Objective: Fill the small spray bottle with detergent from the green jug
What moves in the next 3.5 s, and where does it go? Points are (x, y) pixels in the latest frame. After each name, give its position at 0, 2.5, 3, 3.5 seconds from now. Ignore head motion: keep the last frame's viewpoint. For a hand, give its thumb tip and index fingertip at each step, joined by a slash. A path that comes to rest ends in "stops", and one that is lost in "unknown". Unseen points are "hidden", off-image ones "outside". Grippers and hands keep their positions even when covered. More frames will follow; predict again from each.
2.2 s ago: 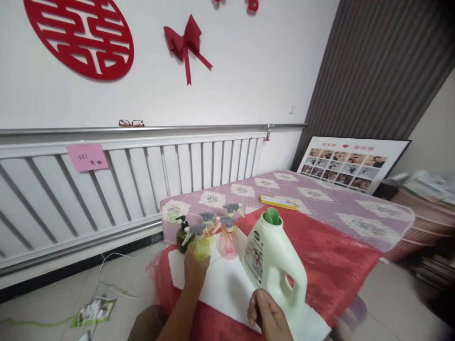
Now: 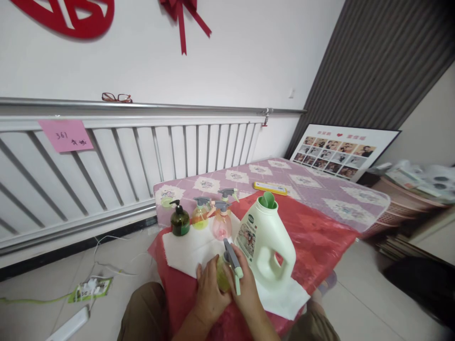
yellow-green spray bottle: (223, 276) (229, 275) (221, 270) (219, 266)
grey trigger spray head: (232, 260) (179, 248) stops
pale green detergent jug: (264, 241) (264, 241) (264, 243) (283, 250)
left hand: (226, 281)/(220, 258) (228, 287)/(220, 260) (222, 282)/(210, 256) (220, 278)/(207, 253)
right hand: (225, 264)/(229, 247) (244, 273)/(242, 255) (276, 254)/(277, 250) (303, 258)/(303, 257)

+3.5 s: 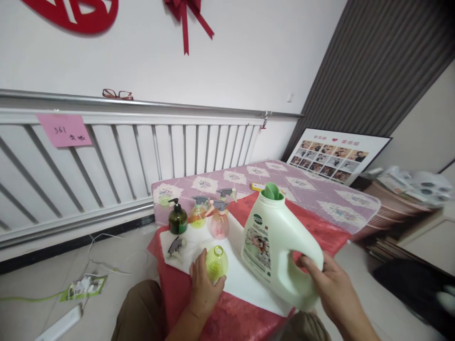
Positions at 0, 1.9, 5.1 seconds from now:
pale green detergent jug: (279, 248) (301, 282) hidden
right hand: (298, 256)/(298, 256) (290, 243)/(302, 243) unknown

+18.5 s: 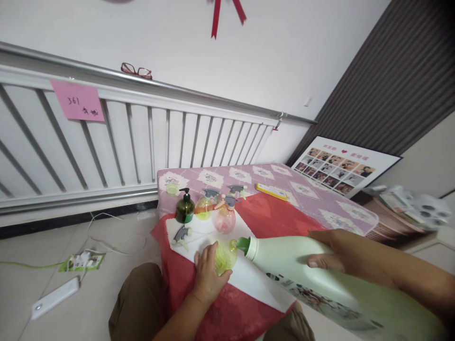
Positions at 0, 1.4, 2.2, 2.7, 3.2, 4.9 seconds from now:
pale green detergent jug: (325, 281) (325, 281) (325, 281) (325, 281) (325, 281) (299, 247)
right hand: (305, 258)/(313, 258) (304, 259)/(315, 261) (304, 258)/(314, 260) (303, 257)/(313, 259) (305, 259)/(315, 261) (310, 239)/(307, 237)

